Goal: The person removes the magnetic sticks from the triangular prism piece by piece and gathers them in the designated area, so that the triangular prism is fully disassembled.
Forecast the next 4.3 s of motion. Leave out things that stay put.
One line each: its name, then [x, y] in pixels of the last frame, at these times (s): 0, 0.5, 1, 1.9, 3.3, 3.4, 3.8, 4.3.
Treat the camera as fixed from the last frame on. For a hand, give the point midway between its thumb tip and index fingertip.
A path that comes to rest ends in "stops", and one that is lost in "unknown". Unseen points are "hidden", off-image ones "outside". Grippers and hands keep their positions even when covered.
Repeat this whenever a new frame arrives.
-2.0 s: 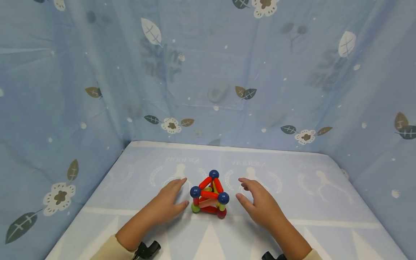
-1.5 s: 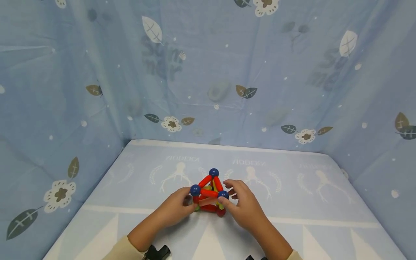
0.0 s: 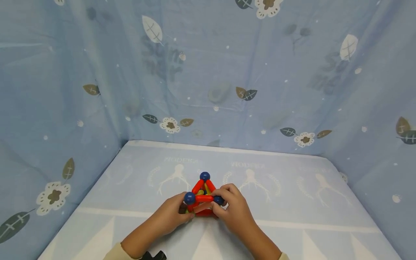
blue magnetic ball: [218, 199] [219, 199] [219, 200] [221, 200] [240, 183] stops
right hand: [209, 201] [209, 201] [209, 201] [211, 200] [235, 182] [237, 182] stops

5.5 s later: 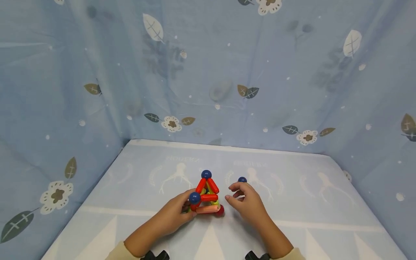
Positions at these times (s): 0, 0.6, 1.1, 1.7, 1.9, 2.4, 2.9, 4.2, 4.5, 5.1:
short lime green magnetic stick: [216, 204] [216, 204] [216, 204] [216, 204] [217, 204] [218, 201] [222, 200] [261, 183] stops
right hand: [226, 194] [215, 208] [213, 207] [214, 207] [214, 206] [215, 204] [220, 203] [259, 185] [263, 184] [263, 185]

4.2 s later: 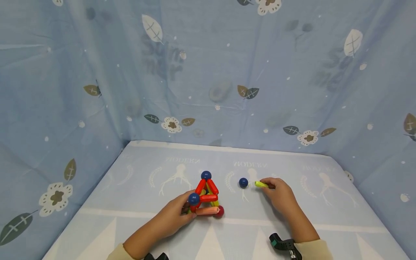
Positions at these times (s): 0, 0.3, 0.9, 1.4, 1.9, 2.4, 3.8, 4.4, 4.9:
long peach magnetic stick: [208, 211] [208, 211] [208, 211] [208, 211] [208, 211] [208, 211] [209, 211] [211, 210] [225, 201]
right hand: [260, 186] [263, 185] [263, 186] [266, 182] [257, 181] [229, 196] [215, 211] [218, 209] [230, 199]

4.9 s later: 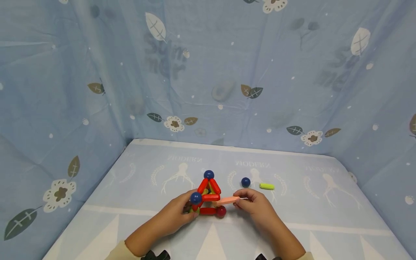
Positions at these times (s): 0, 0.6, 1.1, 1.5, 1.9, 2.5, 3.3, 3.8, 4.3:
long peach magnetic stick: [227, 201] [254, 190] [275, 184] [289, 184] [292, 185] [294, 187] stops
right hand: [232, 198] [262, 187] [282, 182] [297, 184] [301, 184] [304, 185] [307, 188] [307, 187] [309, 183]

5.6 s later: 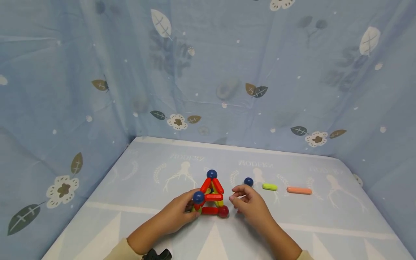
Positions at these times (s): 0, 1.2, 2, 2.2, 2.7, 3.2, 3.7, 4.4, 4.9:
short red magnetic stick: [218, 186] [218, 186] [223, 187] [226, 187] [242, 189] [260, 191] [275, 193] [272, 193] [272, 192]
right hand: [229, 194] [218, 191] [224, 191] [228, 191] [244, 191] [262, 192] [277, 194] stops

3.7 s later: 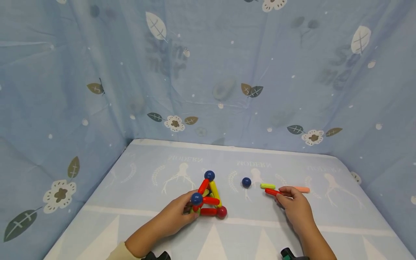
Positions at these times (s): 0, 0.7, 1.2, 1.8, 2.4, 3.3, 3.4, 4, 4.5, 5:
right hand: [275, 193] [274, 192] [274, 192] [269, 190] [231, 200] [212, 201] [212, 202] [209, 207] stops

